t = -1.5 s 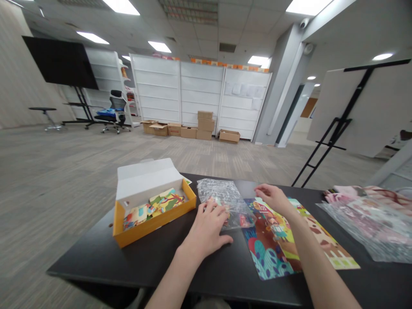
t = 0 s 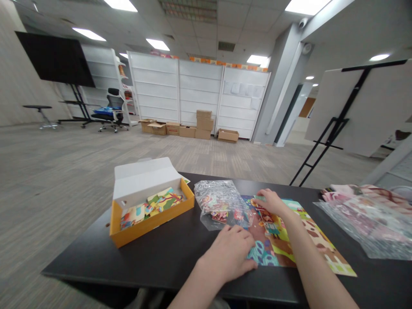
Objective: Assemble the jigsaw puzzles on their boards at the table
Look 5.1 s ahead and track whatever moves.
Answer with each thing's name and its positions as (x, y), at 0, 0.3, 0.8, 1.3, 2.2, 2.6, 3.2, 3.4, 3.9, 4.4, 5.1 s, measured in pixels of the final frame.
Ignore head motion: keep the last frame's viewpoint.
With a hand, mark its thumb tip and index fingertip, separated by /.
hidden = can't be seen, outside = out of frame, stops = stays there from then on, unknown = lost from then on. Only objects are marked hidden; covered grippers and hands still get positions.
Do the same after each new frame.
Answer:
light green puzzle piece: hidden (260, 197) (262, 193) (259, 208) hidden hidden hidden hidden hidden hidden hidden
red puzzle piece: hidden hidden hidden hidden hidden (265, 213) (255, 209) (252, 209) (246, 210) (243, 212) hidden
left hand: (259, 269)/(255, 251) (254, 267)/(253, 251) (254, 267)/(253, 250) (253, 262)/(250, 249) (252, 258)/(249, 245) (251, 257)/(249, 245) (252, 258)/(249, 245) (251, 258)/(249, 245) (251, 258)/(249, 245) (251, 257)/(249, 244) (248, 252)/(250, 245)
right hand: (254, 199)/(257, 197) (254, 198)/(258, 195) (257, 188)/(260, 190) (252, 203)/(257, 205) (256, 206)/(259, 207) (257, 208)/(261, 205) (251, 202)/(252, 202) (247, 204)/(249, 204) (250, 211)/(244, 206) (248, 221)/(243, 207) (258, 191)/(260, 189)

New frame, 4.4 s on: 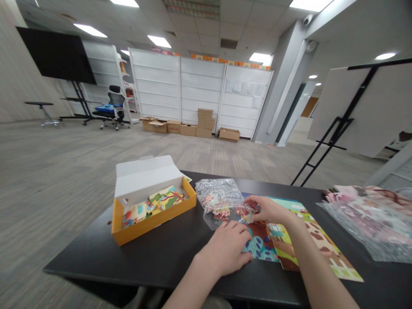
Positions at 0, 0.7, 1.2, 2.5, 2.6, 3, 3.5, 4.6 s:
cow farm jigsaw puzzle: (310, 238) (310, 238) (310, 238) (307, 237) (308, 238) (301, 236) (297, 239) (299, 242)
handful of puzzle pieces: hidden (262, 193) (243, 212) (241, 215) stops
left hand: (254, 258)/(252, 244) (251, 252)/(253, 245) (249, 221)/(247, 213) (244, 220)/(241, 216) (243, 221)/(241, 216) (243, 222)/(242, 214) (248, 222)/(246, 215) (247, 224)/(244, 217)
right hand: (250, 221)/(245, 206) (261, 191)/(263, 188) (245, 211)/(241, 206) (271, 233)/(267, 216) (271, 230)/(268, 215) (262, 210)/(266, 209) (263, 215)/(264, 211) (267, 221)/(264, 215)

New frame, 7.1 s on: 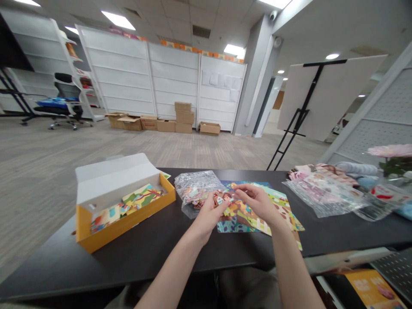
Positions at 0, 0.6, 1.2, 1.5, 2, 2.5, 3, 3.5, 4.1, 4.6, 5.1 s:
cow farm jigsaw puzzle: (274, 213) (274, 213) (274, 213) (274, 213) (274, 213) (274, 210) (273, 209) (269, 206) (259, 210) stops
handful of puzzle pieces: (223, 200) (222, 204) (217, 203) (217, 203) (223, 203) (218, 201) (227, 208) stops
brown and yellow puzzle piece: hidden (243, 213) (238, 208) (242, 194) hidden hidden hidden hidden hidden hidden hidden
pale blue puzzle piece: hidden hidden hidden hidden hidden hidden hidden hidden (280, 202) (288, 211) (288, 202)
left hand: (233, 200)/(226, 195) (222, 198)/(220, 195) (220, 199)/(214, 194) (220, 197)/(214, 195) (227, 200)/(221, 195) (220, 198)/(216, 193) (230, 206)/(225, 200) (230, 206)/(226, 198) (229, 206)/(224, 200) stops
right hand: (237, 192)/(234, 194) (246, 224)/(248, 221) (240, 217)/(237, 208) (243, 192)/(247, 191) (234, 193)/(234, 195) (260, 232)/(249, 214) (253, 224)/(246, 218) (235, 206)/(230, 198) (271, 201)/(280, 198) (285, 205)/(285, 207) (287, 204)/(285, 201)

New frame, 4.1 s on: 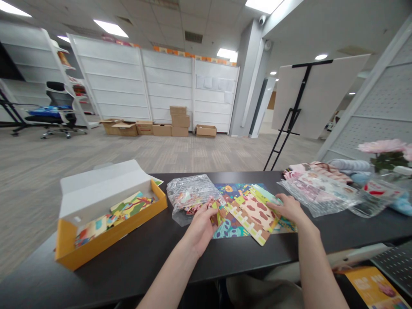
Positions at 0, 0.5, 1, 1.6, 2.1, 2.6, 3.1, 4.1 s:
pale blue puzzle piece: (276, 203) (284, 212) (282, 204) (228, 205) hidden hidden hidden hidden
lime green puzzle piece: hidden hidden hidden hidden hidden (276, 215) (265, 199) hidden
left hand: (221, 211)/(216, 205) (220, 212)/(217, 206) (221, 213)/(216, 207) (223, 199)/(222, 202) (218, 204)/(216, 199) (219, 206)/(216, 203) (221, 207)/(218, 204) (217, 208)/(215, 204)
right hand: (267, 203)/(275, 198) (280, 206)/(281, 208) (281, 205)/(279, 202) (229, 205)/(236, 205) (268, 212)/(273, 211) (271, 222)/(278, 216) (268, 200)/(271, 199) (262, 227)/(271, 226)

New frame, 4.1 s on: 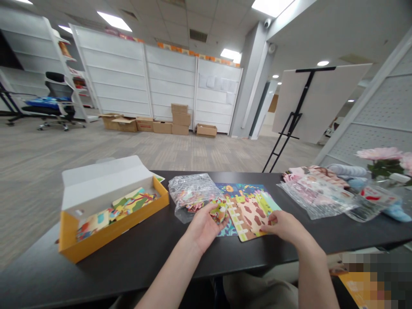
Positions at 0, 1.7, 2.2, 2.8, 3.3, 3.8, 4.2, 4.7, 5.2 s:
cow farm jigsaw puzzle: (250, 215) (254, 217) (254, 215) (254, 217) (255, 220) (258, 222) (258, 222) (257, 220) (256, 219)
handful of puzzle pieces: (219, 212) hidden (215, 210) (205, 213) (213, 213) (219, 217) stops
right hand: (261, 227)/(270, 226) (235, 205)/(234, 206) (225, 205)/(225, 201) (228, 209)/(230, 205) (228, 202)/(234, 200) (221, 203)/(222, 200) (244, 217)/(241, 210) (240, 226)/(237, 209) (263, 200)/(268, 198)

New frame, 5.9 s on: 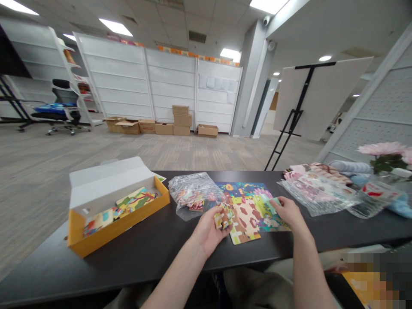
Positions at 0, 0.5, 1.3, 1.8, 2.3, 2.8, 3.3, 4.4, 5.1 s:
cow farm jigsaw puzzle: (247, 218) (246, 221) (245, 218) (244, 220) (242, 222) stops
handful of puzzle pieces: (223, 217) (225, 214) (222, 214) (223, 215) (224, 216) (223, 215) (222, 213) (229, 193) (201, 205)
blue and green puzzle piece: (272, 206) (236, 202) hidden hidden hidden hidden hidden hidden hidden
pale blue puzzle piece: hidden hidden (263, 199) (264, 196) (264, 195) (265, 193) (223, 209) hidden hidden
left hand: (224, 209)/(225, 208) (223, 200)/(230, 201) (221, 205)/(223, 205) (221, 206)/(223, 205) (223, 206)/(223, 204) (222, 205)/(223, 204) (220, 200)/(227, 201) (199, 204)/(202, 199) (193, 197)/(196, 198)
right hand: (271, 200)/(273, 206) (238, 197)/(234, 194) (262, 200)/(267, 196) (266, 195)/(267, 194) unknown

